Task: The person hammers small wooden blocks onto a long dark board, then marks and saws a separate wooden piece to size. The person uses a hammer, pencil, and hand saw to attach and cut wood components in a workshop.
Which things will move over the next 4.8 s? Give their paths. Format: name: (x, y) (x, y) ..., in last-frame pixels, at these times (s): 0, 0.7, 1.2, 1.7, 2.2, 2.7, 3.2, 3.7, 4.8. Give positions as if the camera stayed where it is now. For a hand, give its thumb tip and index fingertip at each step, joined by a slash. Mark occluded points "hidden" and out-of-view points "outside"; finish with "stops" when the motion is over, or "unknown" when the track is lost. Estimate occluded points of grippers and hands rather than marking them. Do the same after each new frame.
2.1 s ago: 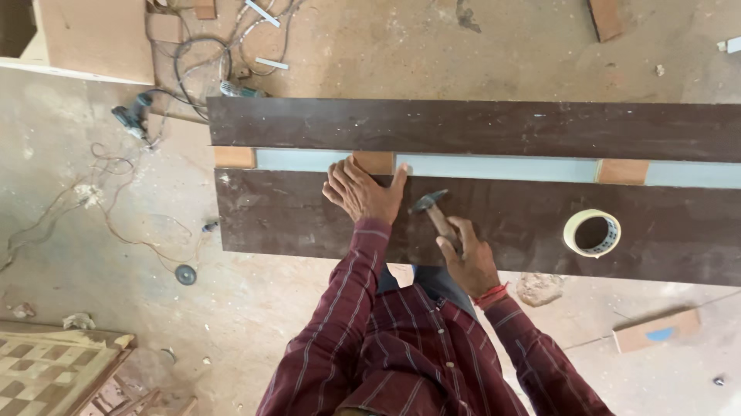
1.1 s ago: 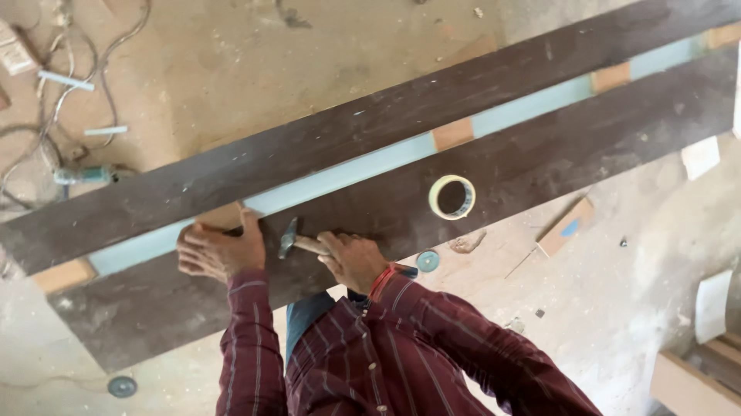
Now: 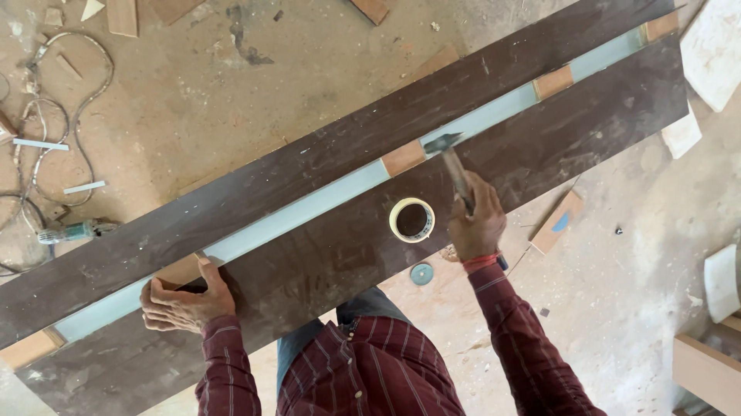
hammer with wooden handle: (462, 185) (405, 216) (415, 206) (425, 200) (430, 198) (448, 190) (452, 186) (423, 202) (376, 237)
small wooden block: (182, 270) (181, 271) (185, 269) (188, 267) (189, 266) (191, 267) (189, 267) (188, 265) (255, 231)
small wooden block: (404, 158) (403, 158) (415, 152) stops
left hand: (201, 258)/(155, 275) (202, 259)/(156, 276) (205, 253)/(163, 275) (209, 251)/(165, 271) (212, 250)/(170, 271) (214, 253)/(170, 273) (210, 251)/(168, 273) (209, 251)/(167, 271) (272, 214)/(225, 231)
right hand: (458, 196)/(466, 174) (394, 235)/(388, 195) (410, 211)/(409, 184) (416, 202)/(418, 180) (421, 200)/(423, 179) (444, 191)/(445, 186) (452, 177)/(451, 184) (416, 205)/(420, 198) (370, 246)/(375, 227)

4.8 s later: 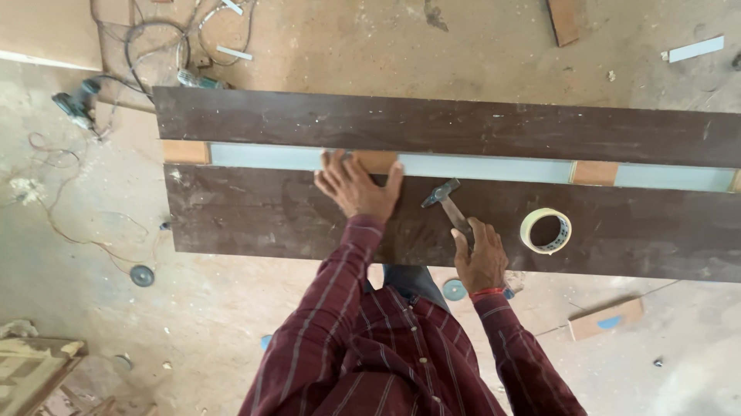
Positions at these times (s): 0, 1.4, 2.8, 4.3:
hammer with wooden handle: (465, 229) (478, 239) (463, 242) (442, 193)
small wooden block: (374, 162) (425, 164) (438, 162) (438, 162)
left hand: (400, 155)/(347, 147) (455, 168)/(404, 158) (417, 182)/(385, 157) (352, 229)/(326, 233)
right hand: (456, 234)/(470, 220) (469, 242)/(484, 233) (455, 245)/(467, 230) (368, 357)/(369, 355)

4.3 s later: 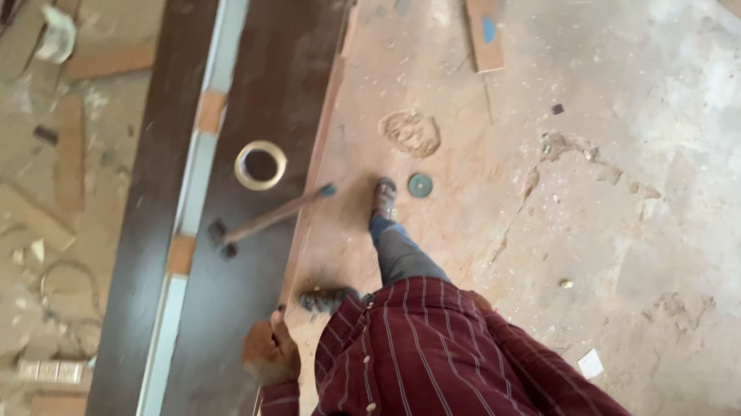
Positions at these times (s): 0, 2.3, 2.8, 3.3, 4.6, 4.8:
grey laminate strip: hidden (401, 10) outside outside outside outside
right hand: (446, 302)/(448, 298) (397, 39)/(394, 16) (405, 15)/(398, 15) outside outside outside

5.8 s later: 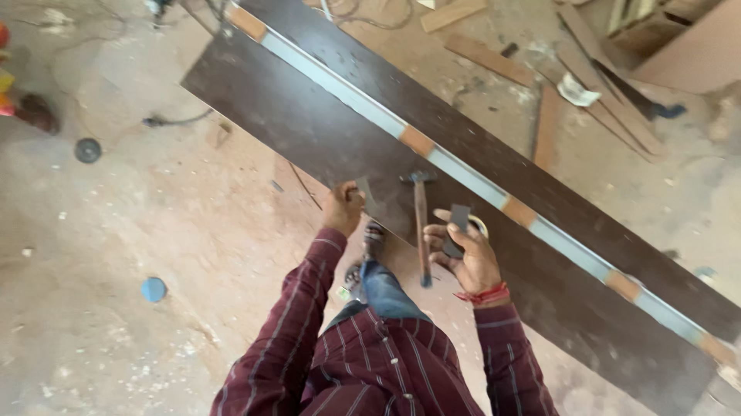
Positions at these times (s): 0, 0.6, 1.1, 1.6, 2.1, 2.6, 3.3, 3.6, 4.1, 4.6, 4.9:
hammer with wooden handle: (421, 225) (421, 225) (421, 225) (421, 225) (421, 225) (421, 225) (421, 225) (422, 233) (438, 195) stops
grey laminate strip: (365, 192) (358, 167) stops
small dark laminate shim: (459, 220) (464, 188) (448, 171) (428, 154) (425, 158) (431, 168) hidden hidden hidden hidden hidden
left hand: (368, 184)/(368, 177) (430, 169)/(385, 136) (447, 171)/(407, 148) (443, 176)/(408, 152) (441, 180)/(407, 155) (428, 178)/(410, 151) (437, 169)/(406, 143) (416, 181)/(402, 145) (405, 156)/(408, 142) stops
right hand: (454, 224)/(439, 216) (458, 197)/(456, 191) (456, 164)/(455, 153) (444, 163)/(437, 152) (441, 171)/(431, 156) (432, 167)/(428, 163) (436, 160)/(446, 138) (411, 249)/(429, 243) (436, 211)/(440, 219) (436, 210)/(443, 215) (433, 207)/(435, 205)

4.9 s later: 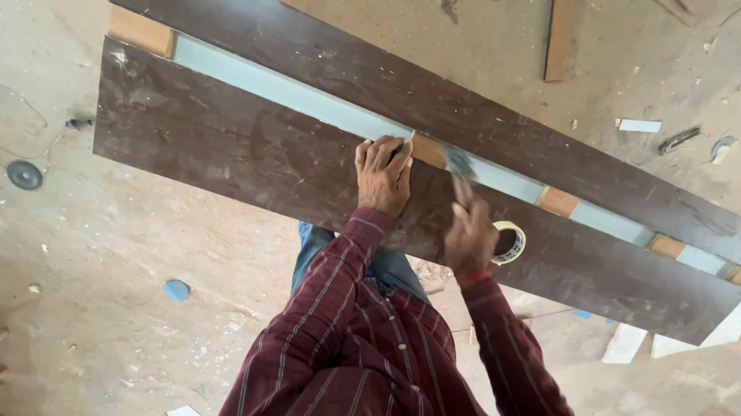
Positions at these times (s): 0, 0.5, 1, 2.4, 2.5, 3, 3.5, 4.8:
hammer with wooden handle: (468, 210) (462, 203) (456, 198) (447, 193) (443, 190) (444, 224) (435, 231) (433, 231)
left hand: (412, 155)/(413, 137) (410, 157)/(413, 138) (410, 157)/(411, 137) (390, 166)/(390, 122) (391, 169)/(391, 122) (340, 170)/(336, 141) (384, 212)/(362, 182) (264, 308)/(264, 300)
right hand: (454, 201)/(455, 194) (454, 196)/(464, 199) (446, 197)/(458, 204) (433, 192)/(447, 192) (433, 191)/(449, 192) (433, 225)/(448, 219) (432, 233)/(443, 220) (338, 229)/(353, 228)

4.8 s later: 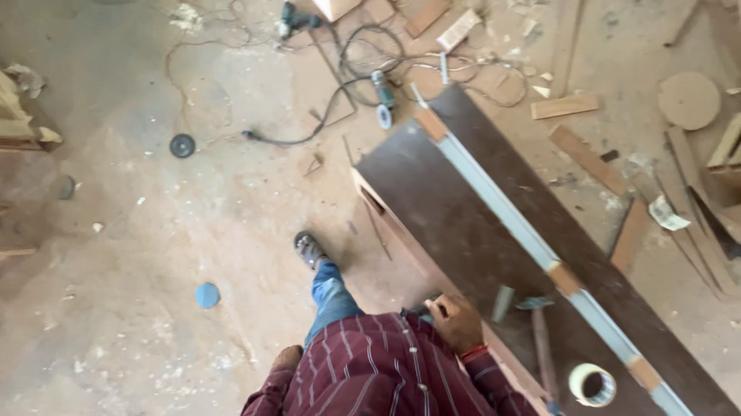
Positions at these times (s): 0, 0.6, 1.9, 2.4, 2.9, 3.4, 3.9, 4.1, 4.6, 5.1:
left hand: (308, 345)/(308, 338) (216, 280)/(224, 276) (140, 127)/(143, 123) (255, 60)/(260, 59) (325, 33)/(327, 33) outside outside (552, 16)/(541, 18) (698, 77)/(690, 81) outside
right hand: (427, 304)/(438, 310) (339, 222)/(348, 226) (279, 156)/(291, 157) (343, 67)/(347, 72) (415, 109)/(414, 122) (499, 76)/(498, 84) (523, 128)/(506, 138) (509, 157)/(492, 161) (683, 272)/(656, 271) (721, 164)/(708, 175)

